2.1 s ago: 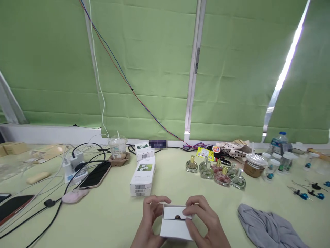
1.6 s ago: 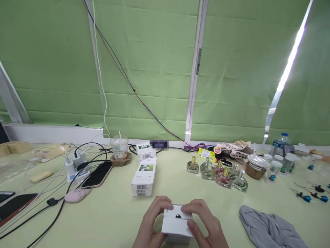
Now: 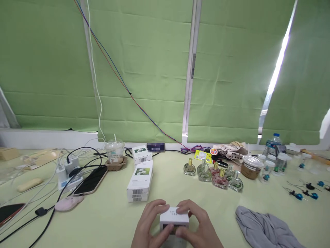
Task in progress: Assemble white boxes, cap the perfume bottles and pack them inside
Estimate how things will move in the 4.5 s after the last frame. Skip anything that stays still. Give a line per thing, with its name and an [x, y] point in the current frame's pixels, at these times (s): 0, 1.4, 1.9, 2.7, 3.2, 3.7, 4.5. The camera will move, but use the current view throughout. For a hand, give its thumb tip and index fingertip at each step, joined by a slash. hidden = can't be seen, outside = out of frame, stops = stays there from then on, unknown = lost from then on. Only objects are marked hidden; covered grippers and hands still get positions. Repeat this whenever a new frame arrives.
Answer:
white box with yellow-brown picture: [174, 225] [170, 179] [167, 159] stops
white box with green floral picture: [141, 178] [141, 177] [140, 182] [167, 209] [165, 216] [165, 218] [170, 223]
left hand: [172, 222]/[170, 210] [147, 188]/[147, 177] [140, 195]/[140, 181] [167, 223]/[154, 189] [162, 209]/[157, 192] [162, 208]/[155, 202] [152, 202]/[161, 216]
right hand: [176, 227]/[178, 215] [178, 185]/[172, 170] [173, 166]/[170, 155] [172, 198]/[176, 184] [170, 204]/[176, 193] [173, 196]/[179, 195] [178, 212]/[184, 207]

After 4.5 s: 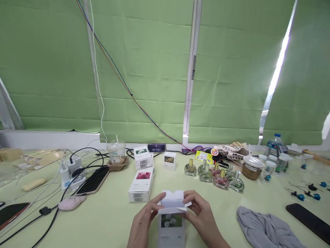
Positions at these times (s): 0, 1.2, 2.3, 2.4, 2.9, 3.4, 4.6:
white box with green floral picture: [172, 222] [177, 219] [177, 228] [178, 228] [178, 231] [177, 228] [177, 225]
green perfume bottle with silver cap: [205, 176] [205, 174] [178, 206] [178, 207] [178, 212] [176, 215] [176, 216]
left hand: [153, 201]/[163, 215] [174, 226]/[171, 203] [175, 235]/[165, 195] [179, 242]/[163, 191] [179, 226]/[154, 189] [179, 225]/[156, 190] [178, 227]/[173, 213]
right hand: [179, 212]/[184, 206] [208, 178]/[206, 165] [183, 209]/[184, 190] [184, 212]/[184, 192] [182, 218]/[180, 199] [183, 217]/[178, 208] [196, 240]/[187, 210]

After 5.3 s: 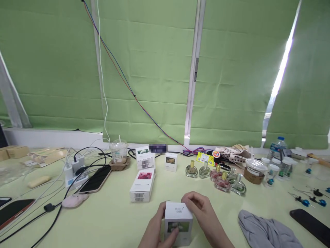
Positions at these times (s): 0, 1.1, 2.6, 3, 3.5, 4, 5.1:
white box with green floral picture: [178, 223] [179, 227] [169, 164] stops
white box with pink floral picture: [142, 182] [142, 182] [143, 184] [143, 187] [146, 196] [155, 205] [159, 214]
left hand: [177, 226]/[175, 207] [175, 232]/[174, 209] [143, 202]/[145, 193] [143, 195]/[140, 192] [143, 207]/[137, 179] [149, 211]/[148, 188] [145, 204]/[152, 205]
right hand: [183, 198]/[184, 206] [182, 204]/[183, 210] [173, 169]/[173, 158] [188, 171]/[189, 158] [222, 180]/[225, 170] [224, 184]/[224, 172] [225, 185]/[223, 172]

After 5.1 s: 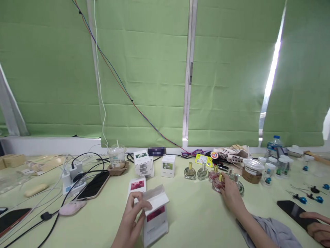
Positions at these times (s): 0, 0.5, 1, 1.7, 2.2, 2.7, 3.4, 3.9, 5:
white box with pink floral picture: [156, 217] [158, 210] [174, 222] [173, 230] [173, 228] [172, 226] [173, 227] [173, 225] [173, 222]
pink perfume bottle with gold cap: [219, 185] [218, 185] [185, 188] [174, 206] [174, 214] [173, 217] [174, 216] [173, 215] hidden
left hand: [143, 208]/[150, 209] [148, 211]/[151, 219] [164, 220]/[167, 236] [166, 222]/[167, 235] [177, 224]/[156, 197] [177, 226]/[159, 197] [176, 227]/[164, 209] [169, 223]/[162, 218] [171, 217]/[169, 210]
right hand: [223, 186]/[221, 173] [220, 185]/[219, 174] [192, 189]/[202, 169] [182, 210]/[180, 186] [180, 220]/[175, 199] [181, 220]/[174, 219] [182, 220]/[180, 212] [185, 208]/[181, 211] [184, 209]/[177, 204]

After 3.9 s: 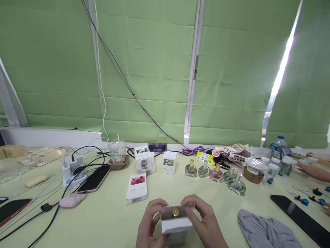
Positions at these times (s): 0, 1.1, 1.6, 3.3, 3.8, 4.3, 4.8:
white box with pink floral picture: [176, 225] [178, 222] [176, 223] [170, 159] [170, 151] stops
left hand: [171, 221]/[163, 215] [172, 214]/[171, 207] [171, 214]/[164, 201] [136, 217]/[145, 190] unknown
right hand: [187, 206]/[182, 209] [186, 207]/[179, 201] [179, 201]/[177, 208] [175, 168]/[173, 156] [176, 160]/[174, 150] [175, 163]/[172, 151] [180, 188]/[172, 184]

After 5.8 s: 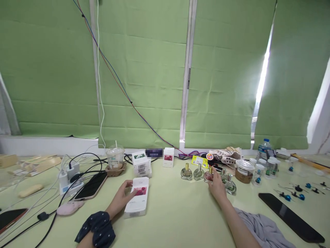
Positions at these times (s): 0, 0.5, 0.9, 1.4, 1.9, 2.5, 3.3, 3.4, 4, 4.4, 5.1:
white box with pink floral picture: [137, 197] [137, 201] [144, 210] [161, 194] [167, 199] [167, 199] [166, 203] [166, 203] [166, 201] stops
pink perfume bottle with gold cap: [209, 176] [209, 177] [209, 180] [198, 171] [169, 178] [171, 181] [168, 191] [167, 191] [167, 193] [167, 193] hidden
left hand: [139, 187]/[135, 185] [141, 190]/[136, 191] [144, 191]/[143, 195] [150, 198]/[154, 205] [158, 199]/[161, 203] [163, 198]/[157, 180] [169, 204]/[169, 192] [169, 204]/[169, 193] [168, 205]/[168, 194] [166, 201]/[159, 189] [165, 196]/[166, 188]
right hand: [212, 181]/[212, 167] [210, 181]/[211, 169] [211, 180]/[210, 170] [199, 172]/[206, 160] [173, 180]/[177, 162] [176, 185]/[177, 167] [173, 192]/[167, 179] [172, 193]/[167, 180] [172, 195]/[165, 190] [171, 193]/[165, 188] [171, 192]/[169, 185]

